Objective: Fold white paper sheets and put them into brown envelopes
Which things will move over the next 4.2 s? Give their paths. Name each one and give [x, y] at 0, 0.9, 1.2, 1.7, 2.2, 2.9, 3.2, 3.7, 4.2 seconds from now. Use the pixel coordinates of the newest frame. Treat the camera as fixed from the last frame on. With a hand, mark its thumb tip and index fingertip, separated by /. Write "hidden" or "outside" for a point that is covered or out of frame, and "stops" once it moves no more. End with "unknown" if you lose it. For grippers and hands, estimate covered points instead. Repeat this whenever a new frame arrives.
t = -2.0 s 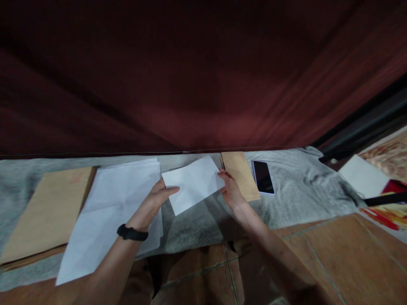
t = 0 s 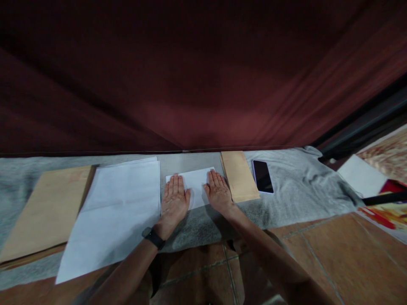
left hand: [188, 192]/[181, 177] [192, 195]/[190, 179] [190, 194]/[186, 179] [186, 193]/[180, 179] [188, 192]/[185, 177] [189, 191]/[186, 178] [187, 191]/[184, 176] [184, 190]/[180, 176] [195, 200]/[195, 183]
right hand: [205, 186]/[209, 173] [199, 190]/[199, 177] [201, 189]/[203, 175] [204, 188]/[207, 174] [201, 188]/[201, 174] [200, 189]/[200, 177] [203, 187]/[206, 174] [207, 186]/[211, 173] [198, 193]/[196, 181]

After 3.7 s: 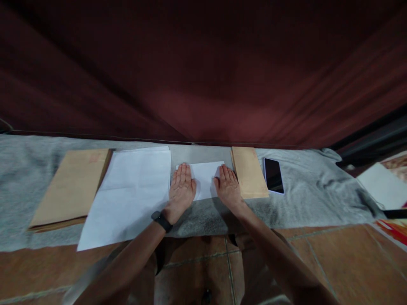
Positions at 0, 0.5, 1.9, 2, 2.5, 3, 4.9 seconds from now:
left hand: [193, 181]/[189, 166] [203, 192]/[204, 175] [201, 179]/[201, 166] [200, 178]/[201, 166] [198, 179]/[195, 165] [196, 180]/[191, 167] [188, 178]/[180, 164]
right hand: [216, 179]/[220, 167] [206, 185]/[205, 174] [203, 175]/[203, 167] [203, 175]/[203, 166] [206, 174]/[208, 164] [211, 175]/[215, 164] [195, 201]/[195, 184]

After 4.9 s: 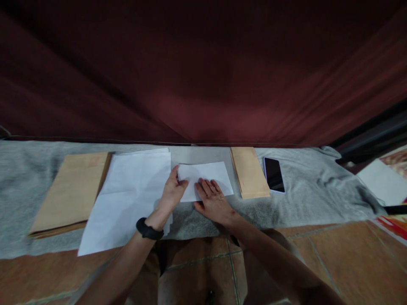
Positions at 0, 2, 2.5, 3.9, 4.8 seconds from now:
folded white paper sheet: [203, 181] [204, 202] [204, 201] [203, 188] [203, 185]
left hand: [188, 179]/[180, 165] [216, 199]/[223, 187] [206, 186]/[212, 175] [194, 204]/[203, 197] [191, 191]/[186, 199]
right hand: [196, 202]/[196, 185] [219, 207]/[204, 209] [225, 211]/[208, 208] [217, 203]/[211, 200] [219, 189]/[220, 196]

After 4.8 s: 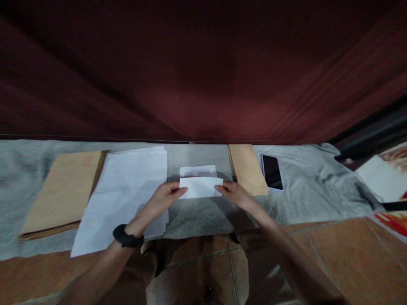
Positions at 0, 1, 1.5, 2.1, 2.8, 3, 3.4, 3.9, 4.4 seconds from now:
left hand: [188, 190]/[183, 197] [185, 180]/[181, 182] [184, 178]/[180, 180] [185, 176]/[181, 178] [185, 175]/[180, 178] [185, 175]/[181, 178] [185, 175]/[180, 177] [185, 177]/[179, 174] [192, 185]/[196, 176]
right hand: [216, 187]/[218, 194] [213, 179]/[219, 180] [213, 175]/[219, 173] [198, 182]/[196, 173] [196, 185]/[197, 173] [197, 184]/[199, 172] stops

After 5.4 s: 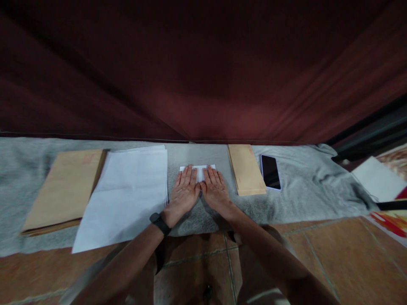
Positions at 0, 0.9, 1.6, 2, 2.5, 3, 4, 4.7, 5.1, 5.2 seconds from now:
left hand: [197, 186]/[196, 171] [191, 184]/[187, 169] [193, 185]/[193, 170] [193, 185]/[193, 171] [195, 185]/[194, 171] [202, 185]/[202, 171] [197, 183]/[195, 169] [194, 184]/[195, 171] [189, 183]/[186, 170] [189, 183]/[186, 170]
right hand: [202, 183]/[204, 170] [211, 178]/[212, 165] [199, 183]/[199, 171] [203, 182]/[206, 169] [209, 181]/[212, 168] [210, 181]/[213, 169] [203, 180]/[201, 168] [199, 179]/[200, 170] [204, 180]/[209, 169] [206, 180]/[211, 168]

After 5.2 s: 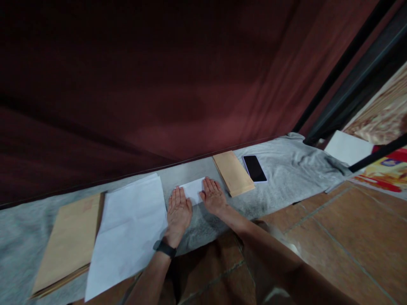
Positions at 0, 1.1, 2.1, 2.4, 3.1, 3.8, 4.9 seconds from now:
folded white paper sheet: [192, 192] [192, 192] [193, 193] [194, 193] [193, 192] [194, 192] [200, 173]
left hand: [187, 201]/[181, 189] [193, 199]/[194, 186] [190, 197]/[186, 185] [189, 198]/[183, 187] [189, 197]/[184, 186] [188, 197]/[179, 188] [191, 191]/[186, 179]
right hand: [201, 193]/[203, 181] [194, 195]/[193, 185] [202, 193]/[203, 181] [205, 193]/[206, 181] [197, 196]/[196, 186] [204, 192]/[205, 180] [210, 173]/[207, 173]

